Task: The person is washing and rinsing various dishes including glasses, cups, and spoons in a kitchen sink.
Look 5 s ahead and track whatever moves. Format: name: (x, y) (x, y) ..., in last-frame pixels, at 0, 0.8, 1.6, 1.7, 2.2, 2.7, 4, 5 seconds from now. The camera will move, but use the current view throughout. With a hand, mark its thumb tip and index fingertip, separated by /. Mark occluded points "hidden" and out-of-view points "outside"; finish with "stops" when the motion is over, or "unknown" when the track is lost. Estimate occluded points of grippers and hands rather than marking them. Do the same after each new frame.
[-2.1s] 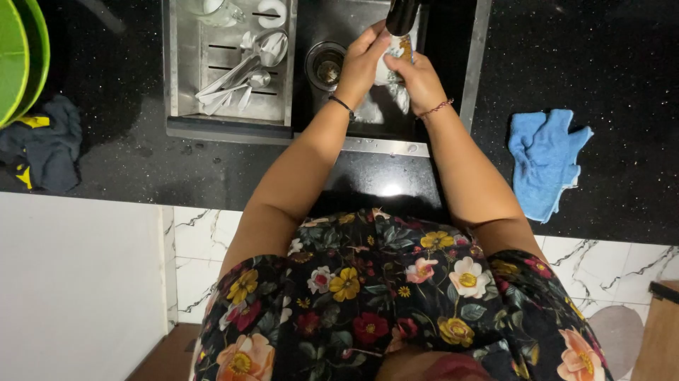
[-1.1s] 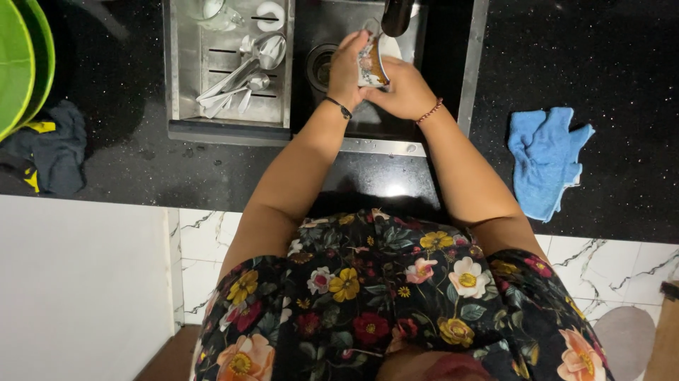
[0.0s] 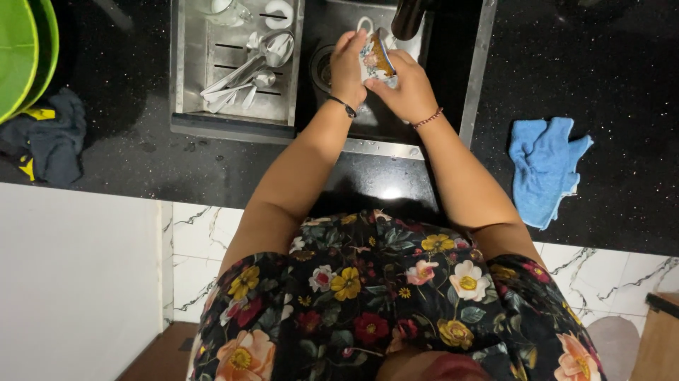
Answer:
white patterned teacup: (378, 58) (386, 72) (405, 91) (403, 92) outside outside outside hidden
clear glass mug: (224, 10) (224, 10) (224, 10) (224, 10) (224, 10) (224, 10) outside (368, 77)
left hand: (361, 32)/(365, 35) (360, 55)/(362, 60) (366, 91)/(371, 87) (344, 96)/(348, 90) (288, 94)/(290, 86) (288, 87)/(295, 81) (286, 63)/(293, 63) (323, 69)/(330, 57)
right hand: (367, 82)/(375, 60) (398, 45)/(377, 55) (422, 65)/(395, 71) (422, 68)/(396, 67) outside outside (280, 19)/(284, 17) (365, 105)/(374, 102)

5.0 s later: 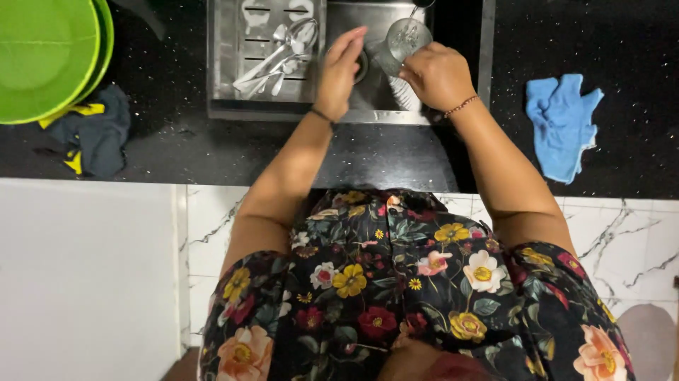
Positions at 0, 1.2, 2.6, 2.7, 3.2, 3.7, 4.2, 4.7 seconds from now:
clear glass mug: (405, 44) (424, 57) (408, 55) (405, 55) (407, 53) (406, 50) (401, 41) (390, 32)
left hand: (358, 44)/(363, 33) (407, 34)/(410, 18) (393, 36)/(396, 26) (393, 38)/(397, 27) (386, 30)/(406, 43) (390, 32)/(404, 39) (378, 29)/(401, 26) (358, 35)/(385, 23)
right hand: (400, 76)/(409, 73) (449, 40)/(433, 49) (411, 79)/(401, 64) (413, 81)/(398, 67) (407, 80)/(398, 73) (404, 82)/(405, 67) (417, 69)/(425, 55) (414, 68)/(426, 33)

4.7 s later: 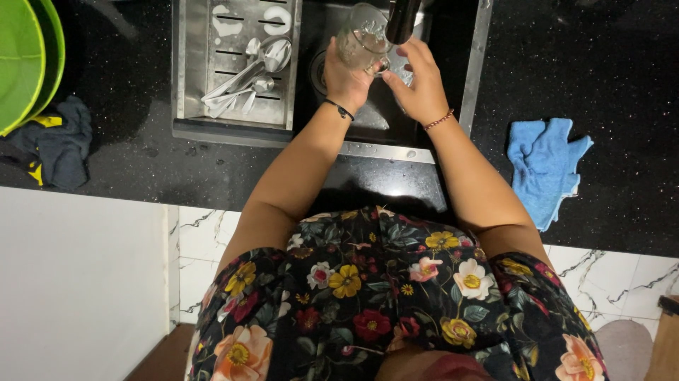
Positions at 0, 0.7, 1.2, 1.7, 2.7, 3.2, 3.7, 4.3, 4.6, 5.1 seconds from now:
clear glass mug: (364, 38) (383, 53) (394, 55) (400, 60) (392, 58) (387, 48) (385, 55) (391, 61) stops
left hand: (333, 39)/(360, 29) (356, 38)/(382, 43) (368, 35)/(388, 41) (382, 37)/(391, 24) (377, 37)/(387, 42) (366, 40)/(381, 49) (360, 34)/(381, 32) (370, 27)/(377, 38) (367, 30)/(384, 40) (366, 27)/(390, 49)
right hand: (385, 76)/(396, 42) (384, 79)/(385, 63) (418, 46)/(407, 58) (426, 45)/(412, 56) (402, 50)/(396, 53) (380, 73)/(385, 56) (384, 75)/(388, 71) (385, 97)/(376, 66) (381, 98)/(373, 66) (378, 92)/(385, 78)

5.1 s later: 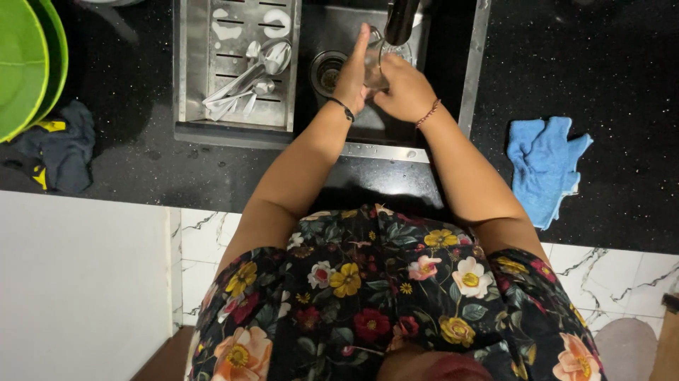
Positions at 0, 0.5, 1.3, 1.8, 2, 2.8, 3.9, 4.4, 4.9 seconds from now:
clear glass mug: (386, 62) (386, 62) (375, 53) (378, 48) (375, 51) (401, 83) outside outside outside
left hand: (362, 28)/(386, 50) (360, 27)/(382, 54) (349, 29)/(375, 47) (358, 33)/(371, 41) (353, 33)/(365, 39) (390, 75)/(391, 69) (345, 104)/(349, 90) (351, 108)/(357, 96) (351, 111)/(356, 98)
right hand: (375, 93)/(382, 79) (370, 94)/(379, 82) (373, 73)/(376, 68) (392, 48)/(385, 56) (407, 37)/(396, 44) (421, 62)/(412, 68) outside outside outside

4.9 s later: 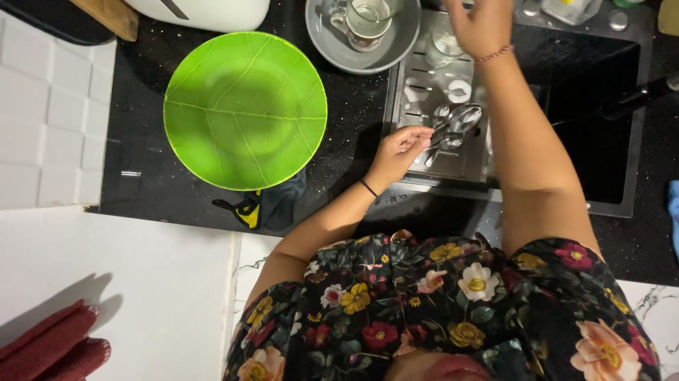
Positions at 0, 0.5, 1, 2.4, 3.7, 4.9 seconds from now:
clear glass mug: (445, 44) (461, 33) (475, 106) (471, 118) (454, 119) (459, 126)
left hand: (428, 142)/(432, 131) (423, 144)/(428, 134) (408, 126)/(415, 115) (446, 107)/(443, 89) (414, 107)/(433, 109) (424, 106)/(447, 116)
right hand: (451, 5)/outside (450, 60)/(453, 60) (463, 131)/(472, 127) (491, 96)/(482, 106) (443, 147)/(445, 133) (476, 124)/(475, 109)

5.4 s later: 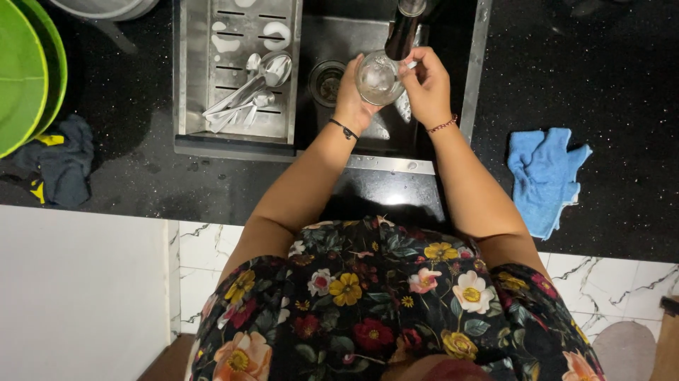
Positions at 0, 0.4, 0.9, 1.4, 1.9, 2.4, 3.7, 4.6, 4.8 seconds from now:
clear glass mug: (380, 77) (373, 71) (370, 69) (372, 61) (389, 67) (396, 63) (380, 67) (384, 70) (379, 69)
left hand: (359, 56)/(382, 60) (345, 55)/(363, 55) (339, 57)/(357, 58) (342, 49)/(369, 55) (365, 50)/(370, 39) (385, 61)/(374, 29) (362, 54)/(382, 57) (360, 47)/(387, 63) (360, 45)/(374, 55)
right hand: (400, 68)/(405, 60) (400, 68)/(397, 55) (393, 87)/(391, 49) (374, 92)/(374, 83) (413, 55)/(406, 66) (421, 51)/(411, 62) (404, 67)/(399, 58) (408, 59)/(406, 40) (371, 100)/(373, 80)

